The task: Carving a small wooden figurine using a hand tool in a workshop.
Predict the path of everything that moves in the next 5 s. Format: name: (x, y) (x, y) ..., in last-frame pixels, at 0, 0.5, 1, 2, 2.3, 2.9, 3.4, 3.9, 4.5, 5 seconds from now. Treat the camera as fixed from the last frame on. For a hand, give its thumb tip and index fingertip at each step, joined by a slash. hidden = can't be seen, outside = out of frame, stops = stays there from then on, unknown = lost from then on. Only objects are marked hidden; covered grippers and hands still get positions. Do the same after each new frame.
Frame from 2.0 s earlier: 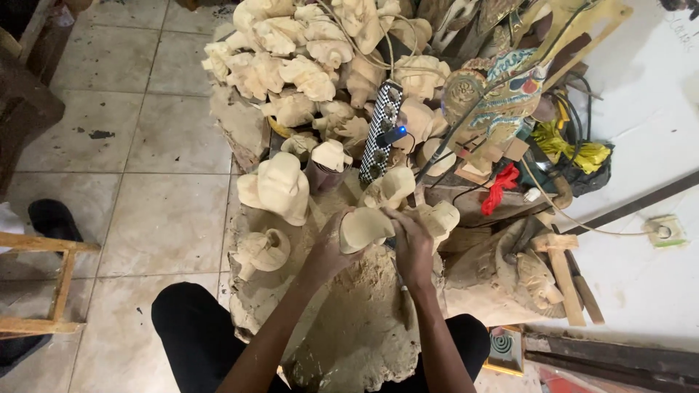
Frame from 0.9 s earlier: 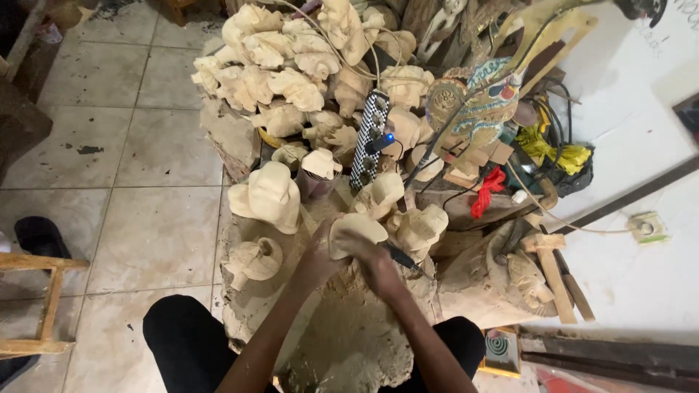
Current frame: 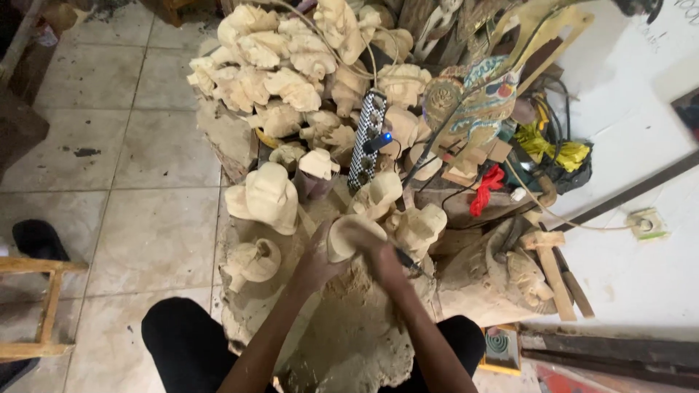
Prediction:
right hand: (352, 243)/(337, 236) (337, 236)/(325, 249) (359, 230)/(345, 222) (346, 247)/(329, 239) (356, 250)/(342, 241) (360, 242)/(348, 235) (333, 241)/(323, 228) (344, 242)/(332, 234) (339, 254)/(327, 247) (346, 245)/(335, 240)

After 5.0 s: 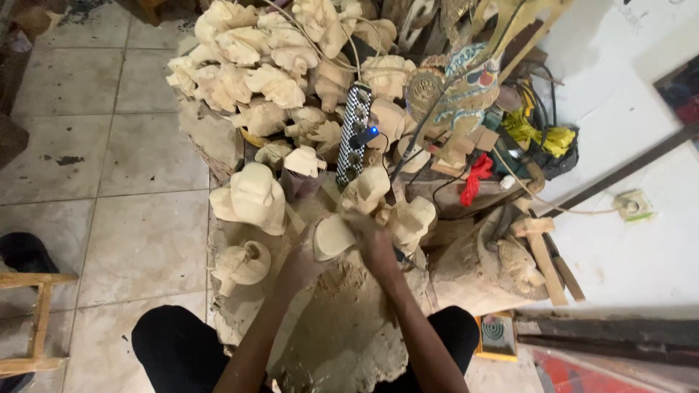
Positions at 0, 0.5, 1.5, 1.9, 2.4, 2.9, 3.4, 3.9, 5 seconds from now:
left hand: (341, 261)/(325, 222) (337, 260)/(324, 222) (346, 262)/(330, 219) (342, 261)/(325, 219) (342, 261)/(325, 222) (354, 254)/(341, 221) (348, 259)/(326, 213) (340, 259)/(324, 220) (329, 263)/(325, 217)
right hand: (338, 244)/(327, 239) (362, 228)/(351, 220) (342, 242)/(328, 233) (343, 246)/(329, 238) (342, 247)/(326, 237) (348, 236)/(339, 226) (342, 233)/(332, 222) (350, 241)/(337, 237) (356, 230)/(346, 222)

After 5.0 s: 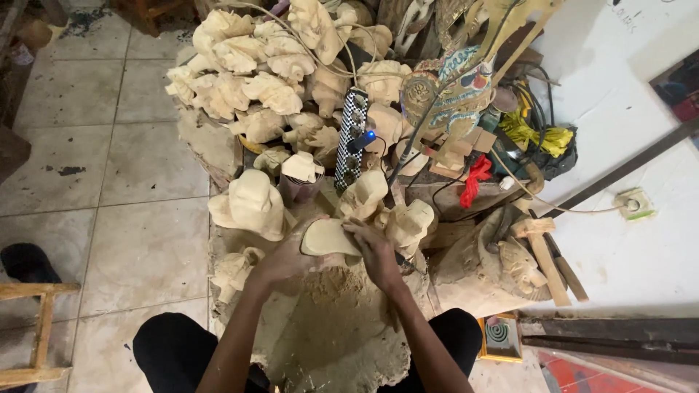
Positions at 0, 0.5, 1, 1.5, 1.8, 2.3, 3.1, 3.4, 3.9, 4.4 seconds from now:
pale wooden carving with a smooth curved end: (330, 238) (315, 238) (315, 243) (325, 230) stops
small gray piece of sandpaper: (349, 229) (337, 241) (333, 233) (337, 229) (340, 231) (348, 231) (344, 231) (342, 229) (341, 218) (314, 241)
left hand: (328, 268)/(323, 221) (314, 228)/(300, 206) (325, 223)/(315, 204) (340, 259)/(314, 220) (334, 254)/(318, 221) (332, 256)/(319, 217) (338, 250)/(322, 202) (340, 257)/(306, 214) (342, 256)/(315, 230) (344, 255)/(315, 229)
right hand: (355, 234)/(344, 227) (344, 256)/(331, 246) (337, 244)/(330, 238) (337, 240)/(331, 235) (339, 247)/(328, 241) (348, 227)/(340, 222) (339, 240)/(330, 237) (343, 239)/(335, 232) (338, 229)/(330, 227) (324, 251)/(311, 242)

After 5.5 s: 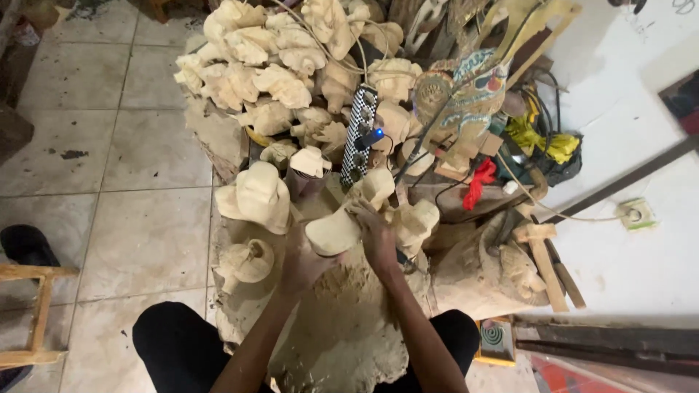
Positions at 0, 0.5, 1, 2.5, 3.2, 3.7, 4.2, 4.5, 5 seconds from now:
small gray piece of sandpaper: (352, 210) (327, 233) (353, 206) (347, 230) (356, 210) (334, 237) (352, 210) (349, 218) (344, 230)
left hand: (351, 252)/(314, 219) (351, 254)/(316, 222) (350, 264)/(317, 225) (315, 227)/(320, 230) (346, 257)/(318, 219) (348, 225)/(333, 217) (335, 244)/(316, 223) (352, 254)/(322, 221) (349, 255)/(320, 221)
right hand: (347, 222)/(341, 214) (339, 244)/(326, 233) (351, 222)/(340, 214) (346, 240)/(335, 231) (350, 229)/(339, 222) (349, 233)/(347, 221) (349, 225)/(339, 214) (344, 229)/(338, 213) (346, 246)/(336, 237)

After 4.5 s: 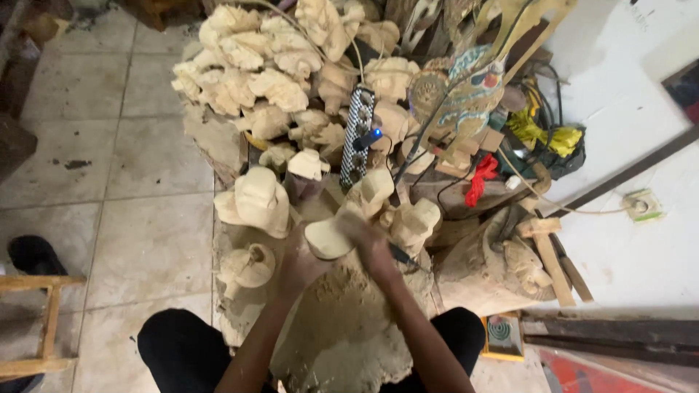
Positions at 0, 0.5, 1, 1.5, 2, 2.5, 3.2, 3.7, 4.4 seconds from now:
small gray piece of sandpaper: (346, 222) (342, 233) (353, 232) (355, 219) (337, 226) (353, 219) (348, 234) (369, 223) (350, 217)
left hand: (351, 257)/(319, 224) (349, 257)/(319, 225) (344, 254)/(315, 216) (344, 245)/(306, 211) (352, 260)/(321, 225) (309, 230)/(288, 240) (343, 249)/(326, 224) (327, 252)/(308, 220) (344, 259)/(317, 202)
right hand: (341, 233)/(335, 216) (344, 250)/(334, 241) (357, 247)/(344, 239) (350, 233)/(340, 226) (339, 243)/(330, 230) (353, 226)/(343, 219) (344, 237)/(335, 231) (370, 224)/(364, 213) (357, 219)/(346, 212)

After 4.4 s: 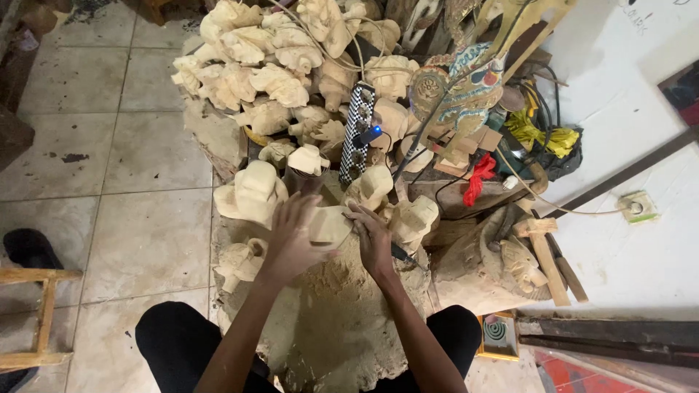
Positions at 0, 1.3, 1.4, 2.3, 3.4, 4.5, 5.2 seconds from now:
small gray piece of sandpaper: (351, 214) (358, 229) (354, 233) (356, 239) (361, 220) (358, 220) (360, 213)
left hand: (344, 256)/(318, 200) (346, 251)/(333, 212) stops
right hand: (357, 217)/(347, 210) (357, 239)/(349, 235) (356, 242)/(346, 236) (362, 249)/(355, 248) (353, 237)/(349, 235) (355, 231)/(351, 228) (362, 225)/(360, 216)

